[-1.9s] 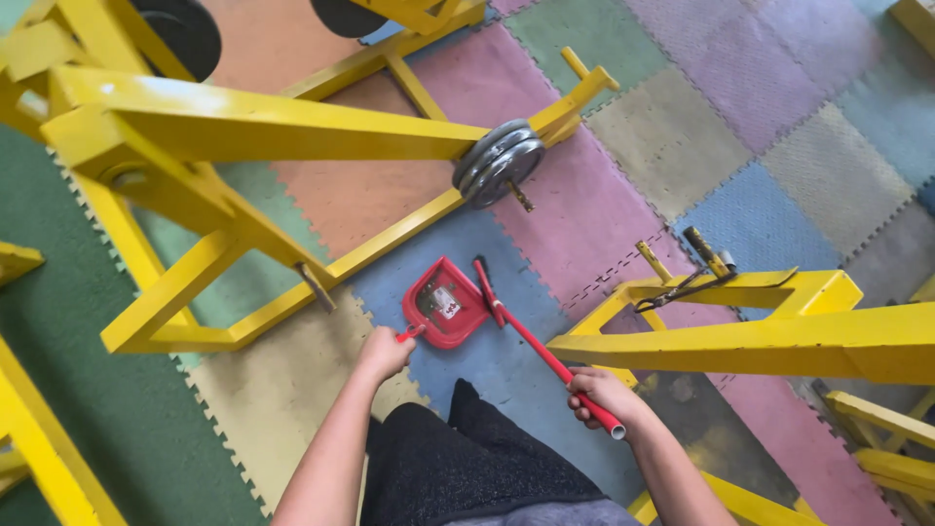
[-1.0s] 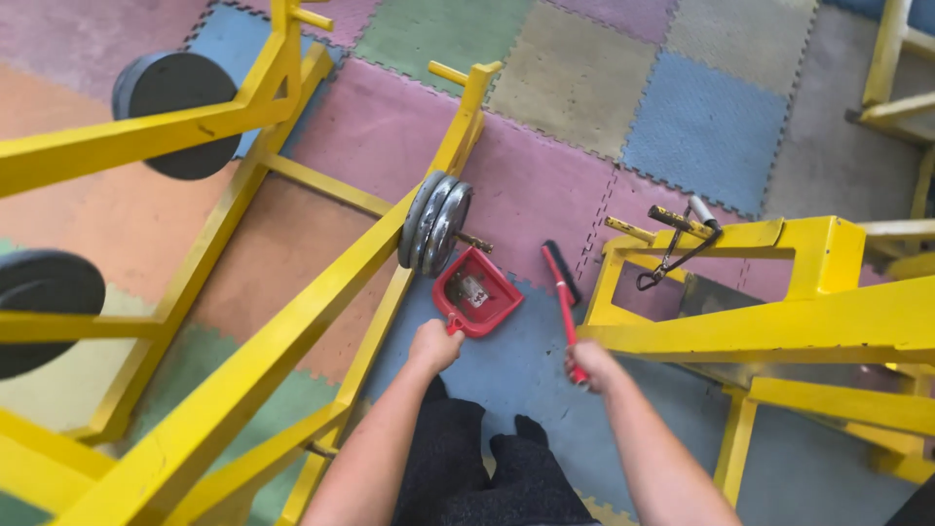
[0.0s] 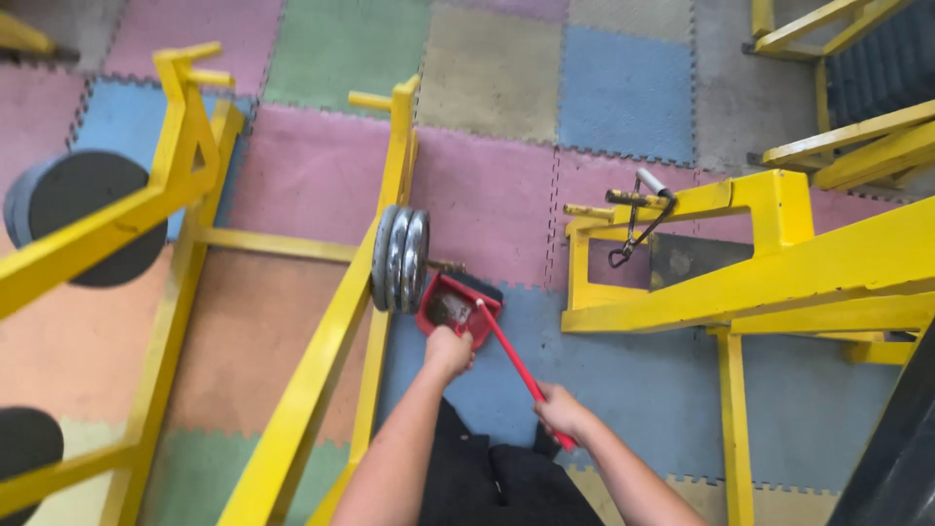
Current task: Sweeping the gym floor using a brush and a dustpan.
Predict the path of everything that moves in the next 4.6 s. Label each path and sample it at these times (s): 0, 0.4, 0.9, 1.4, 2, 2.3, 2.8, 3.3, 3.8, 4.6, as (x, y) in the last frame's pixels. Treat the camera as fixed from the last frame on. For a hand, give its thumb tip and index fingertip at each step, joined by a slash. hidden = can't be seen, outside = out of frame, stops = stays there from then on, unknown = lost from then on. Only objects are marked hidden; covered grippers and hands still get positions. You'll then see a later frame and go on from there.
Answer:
red dustpan: (456, 311) (457, 310) (483, 262) (459, 214) (440, 185) (441, 165) (441, 145) (448, 114) (522, 46) (539, 51)
red long-handled brush with black bristles: (510, 351) (533, 348) (553, 279) (538, 186) (498, 199) (518, 168) (488, 164) (522, 149) (631, 112) (561, 111)
left hand: (469, 332)/(468, 348) (477, 347)/(475, 362) (505, 306)/(504, 308) (504, 238)/(502, 244) (498, 190)/(492, 201) (486, 177)/(477, 185) (475, 162)/(473, 173) (463, 149)/(452, 148) (486, 87)/(483, 83) (528, 73)/(521, 82)
right hand: (535, 406)/(526, 384) (564, 407)/(564, 385) (578, 333)/(581, 317) (560, 220)/(558, 215) (537, 230)/(533, 233) (568, 188)/(560, 183) (510, 207)/(511, 202) (561, 184)/(552, 182) (617, 141)/(614, 141) (574, 139)/(568, 141)

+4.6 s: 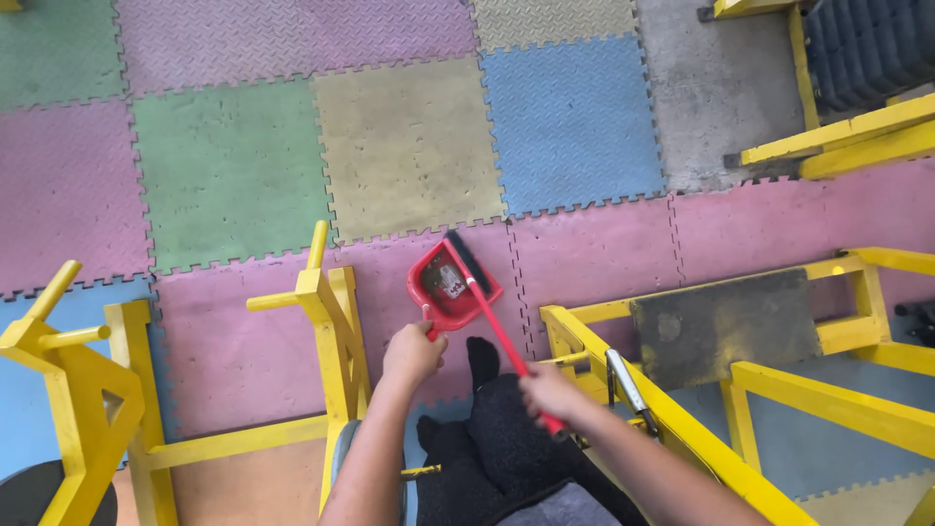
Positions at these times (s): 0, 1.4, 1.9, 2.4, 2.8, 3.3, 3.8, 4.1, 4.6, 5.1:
red dustpan: (450, 286) (548, 234) (546, 222) (584, 184) (670, 160) (716, 154) (720, 158) (719, 160) (742, 152) (820, 146)
red long-handled brush with black bristles: (498, 330) (626, 281) (575, 281) (595, 267) (717, 239) (714, 248) (765, 240) (762, 242) (731, 234) (874, 213)
left hand: (443, 338)/(439, 334) (547, 270)/(547, 272) (546, 277)/(539, 278) (547, 227)/(550, 226) (621, 187)/(616, 193) (689, 181)/(680, 186) (703, 182)/(691, 191) (700, 180)/(685, 180) (724, 170)/(713, 178) (787, 144)/(773, 155)
right hand: (521, 378)/(514, 373) (663, 338)/(654, 323) (551, 328)/(550, 331) (582, 335)/(575, 333) (686, 288)/(678, 284) (677, 282)/(671, 281) (766, 300)/(755, 293) (724, 270)/(720, 267) (744, 293)/(730, 286) (837, 242)/(827, 239)

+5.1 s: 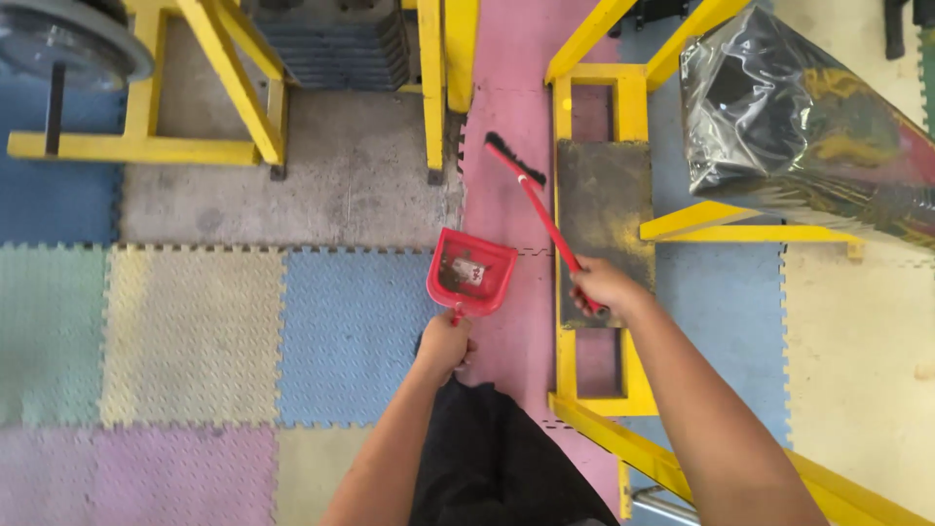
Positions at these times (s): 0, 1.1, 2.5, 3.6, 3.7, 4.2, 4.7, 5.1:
red dustpan: (470, 273) (480, 199) (481, 203) (327, 381) (326, 381) (311, 398) (276, 318) (257, 209)
red long-handled brush with black bristles: (549, 225) (543, 156) (537, 219) (446, 278) (428, 327) (358, 388) (334, 255) (352, 108)
left hand: (465, 322)/(469, 318) (480, 237)/(479, 238) (502, 230)/(505, 237) (338, 406)/(349, 405) (340, 405)/(350, 407) (324, 414)/(337, 414) (278, 360)/(292, 353) (276, 244)/(282, 242)
right hand: (573, 276)/(567, 280) (561, 225)/(553, 214) (570, 276)/(558, 258) (473, 326)/(472, 326) (459, 379)/(455, 380) (441, 404)/(429, 400) (396, 265)/(395, 269) (398, 138)/(400, 141)

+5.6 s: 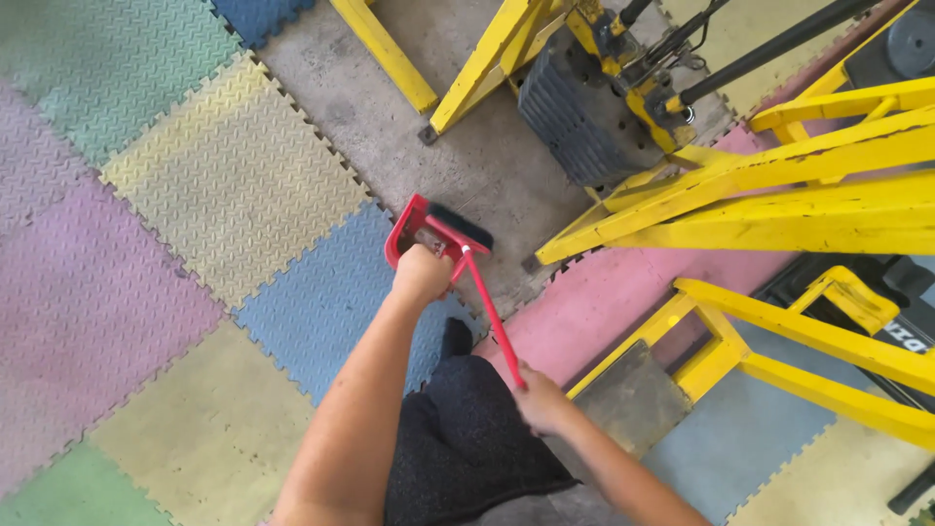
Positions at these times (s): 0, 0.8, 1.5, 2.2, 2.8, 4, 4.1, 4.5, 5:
red dustpan: (424, 240) (428, 234) (419, 246) (391, 246) (379, 211) (385, 134) (392, 136) (402, 146) (402, 150)
red long-handled brush with black bristles: (489, 308) (492, 284) (500, 284) (483, 288) (429, 183) (366, 53) (409, 97) (452, 92) (428, 110)
left hand: (444, 259)/(444, 279) (441, 255)/(445, 272) (442, 266)/(441, 285) (398, 281)/(408, 283) (394, 243)/(403, 243) (454, 157)/(445, 165) (451, 156)/(445, 161) (450, 164)/(455, 166) (451, 163)/(456, 167)
right hand: (522, 385)/(521, 352) (533, 359)/(528, 326) (543, 358)/(539, 327) (532, 362)/(533, 335) (502, 238)/(499, 216) (442, 88)/(427, 70) (498, 126)/(480, 107) (547, 75)/(526, 80) (505, 135)/(488, 117)

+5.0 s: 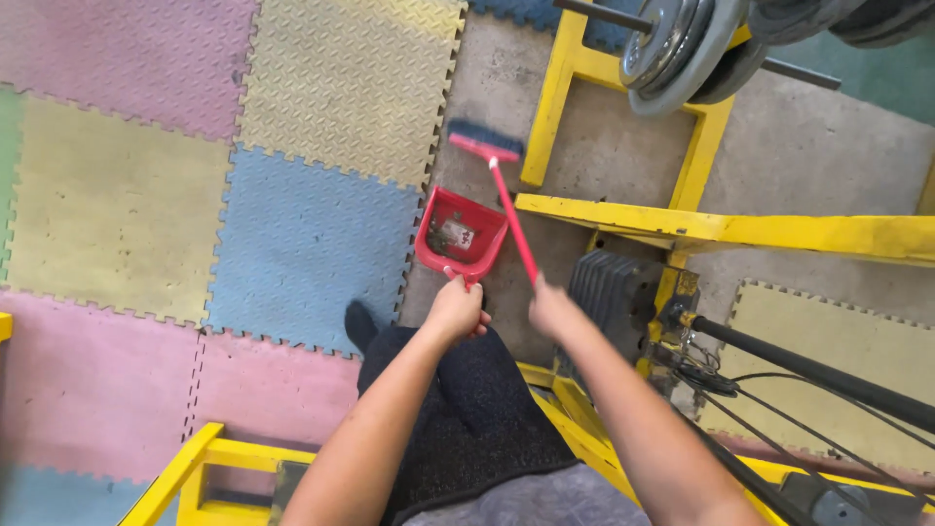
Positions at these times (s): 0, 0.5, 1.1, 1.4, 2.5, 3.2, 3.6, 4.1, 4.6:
red dustpan: (460, 235) (430, 253) (410, 282) (361, 306) (172, 357) (185, 363) (190, 355) (154, 310) (150, 304)
red long-handled brush with black bristles: (513, 219) (504, 266) (475, 349) (454, 351) (289, 345) (276, 340) (271, 335) (264, 115) (250, 302)
left hand: (478, 285)/(480, 287) (475, 299)/(470, 299) (447, 321)/(447, 328) (353, 356)/(360, 351) (209, 371)/(218, 386) (215, 374)/(223, 385) (194, 402)/(207, 404) (159, 364)/(168, 359) (149, 345)/(142, 342)
right hand: (538, 298)/(543, 270) (547, 347)/(551, 321) (501, 447)/(517, 407) (488, 453)/(492, 435) (333, 414)/(338, 399) (324, 387)/(329, 388) (336, 353)/(334, 347) (314, 155)/(317, 157) (303, 347)/(309, 341)

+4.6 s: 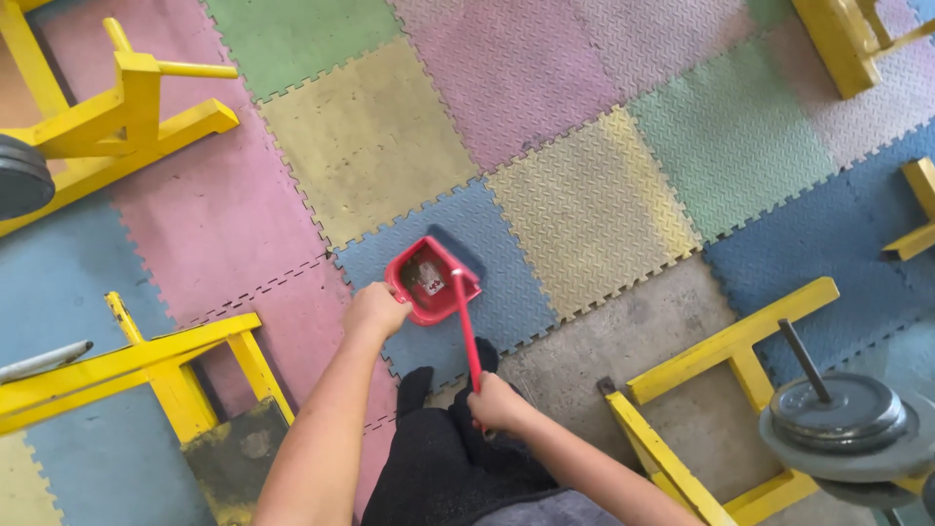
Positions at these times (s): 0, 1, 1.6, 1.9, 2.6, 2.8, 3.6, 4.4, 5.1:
red dustpan: (431, 281) (398, 275) (382, 284) (367, 292) (308, 330) (295, 331) (334, 329) (562, 251) (624, 222)
red long-handled brush with black bristles: (467, 330) (495, 239) (511, 286) (485, 296) (458, 337) (434, 343) (384, 388) (682, 280) (667, 279)
left hand: (408, 306)/(395, 293) (365, 307)/(346, 308) (361, 311)/(349, 312) (347, 321)/(336, 320) (276, 346)/(266, 342) (276, 354)/(273, 364) (300, 353)/(288, 364) (528, 279)/(512, 280) (600, 250)/(582, 248)
right hand: (474, 397)/(476, 395) (490, 290)/(494, 293) (564, 341)/(561, 319) (482, 353)/(482, 351) (472, 399)/(474, 385) (428, 396)/(429, 394) (408, 454)/(408, 435) (695, 339)/(685, 325) (652, 340)/(658, 329)

